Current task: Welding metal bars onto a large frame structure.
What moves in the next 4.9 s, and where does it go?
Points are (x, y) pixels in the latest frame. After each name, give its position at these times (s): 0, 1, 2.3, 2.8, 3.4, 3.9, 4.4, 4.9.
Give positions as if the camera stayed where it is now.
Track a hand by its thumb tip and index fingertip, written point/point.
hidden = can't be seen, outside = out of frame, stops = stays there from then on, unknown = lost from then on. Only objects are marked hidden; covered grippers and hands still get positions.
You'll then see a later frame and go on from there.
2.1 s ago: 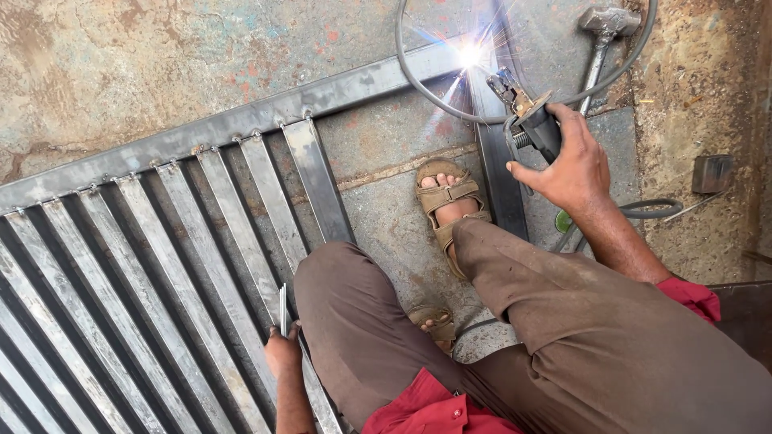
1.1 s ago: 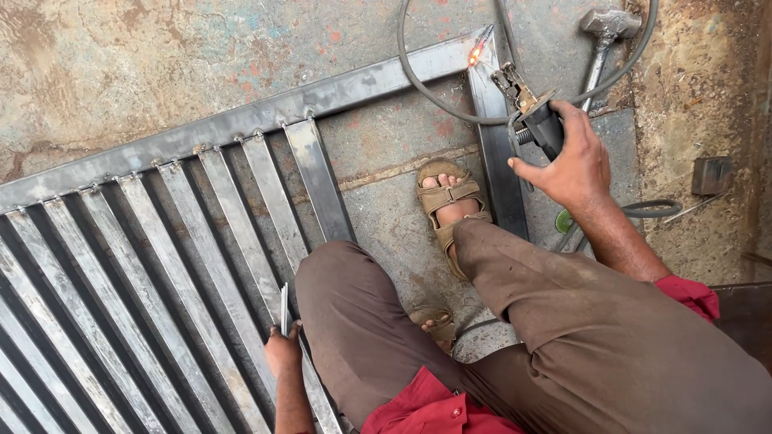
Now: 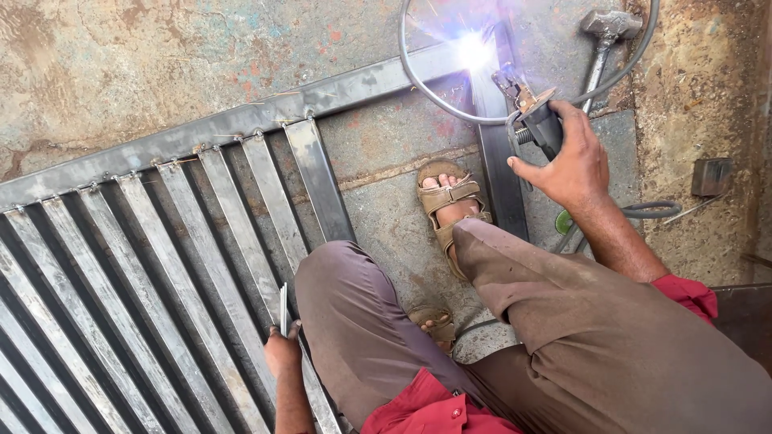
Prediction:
welding electrode holder: (537, 116) (533, 118) (527, 126) (528, 126) (532, 130) (542, 125) (536, 123) (529, 131)
right hand: (514, 162)/(555, 104) (513, 167)/(551, 109) (512, 175)/(543, 116) (513, 175)/(544, 116) (515, 176)/(549, 120) (520, 170)/(559, 115) (516, 167)/(552, 112) (513, 176)/(546, 121)

